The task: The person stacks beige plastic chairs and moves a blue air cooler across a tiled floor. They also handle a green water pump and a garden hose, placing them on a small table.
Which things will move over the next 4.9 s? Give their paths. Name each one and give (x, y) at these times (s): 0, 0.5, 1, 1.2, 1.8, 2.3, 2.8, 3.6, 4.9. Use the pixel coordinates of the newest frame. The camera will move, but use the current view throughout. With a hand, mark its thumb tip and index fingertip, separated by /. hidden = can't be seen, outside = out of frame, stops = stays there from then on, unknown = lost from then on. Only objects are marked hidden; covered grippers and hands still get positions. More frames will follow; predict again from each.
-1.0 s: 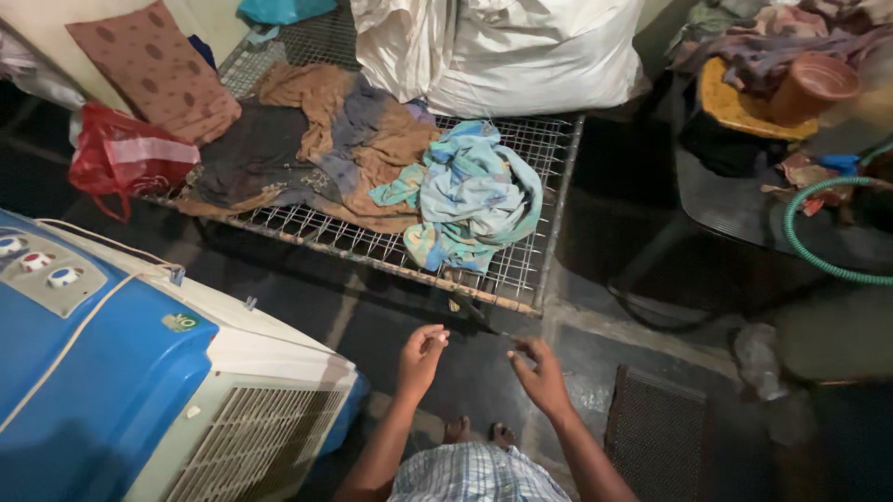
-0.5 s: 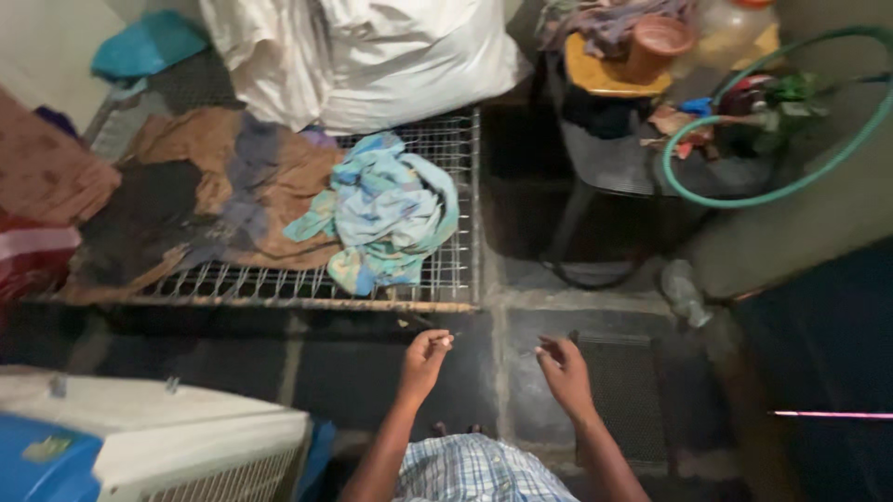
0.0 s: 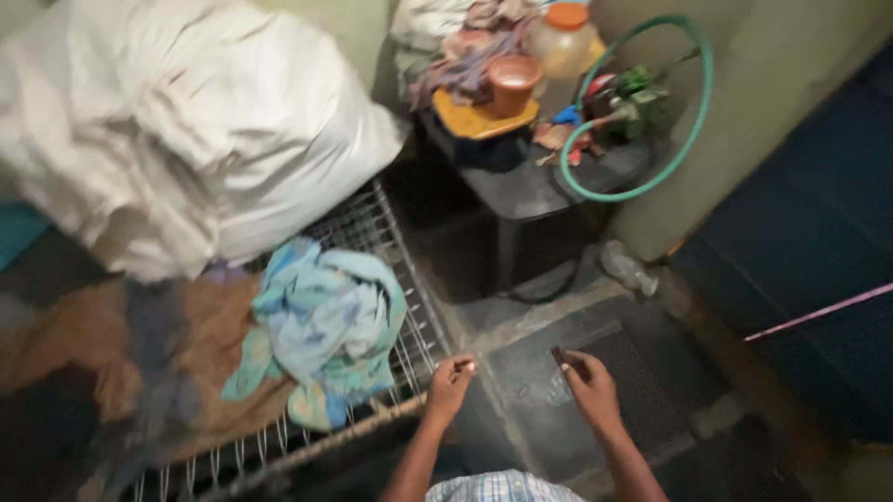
left hand: (471, 363)/(471, 356) (501, 352)/(506, 349) outside outside outside outside outside outside outside
right hand: (565, 365)/(567, 352) (569, 390)/(582, 382) outside outside outside outside outside outside outside

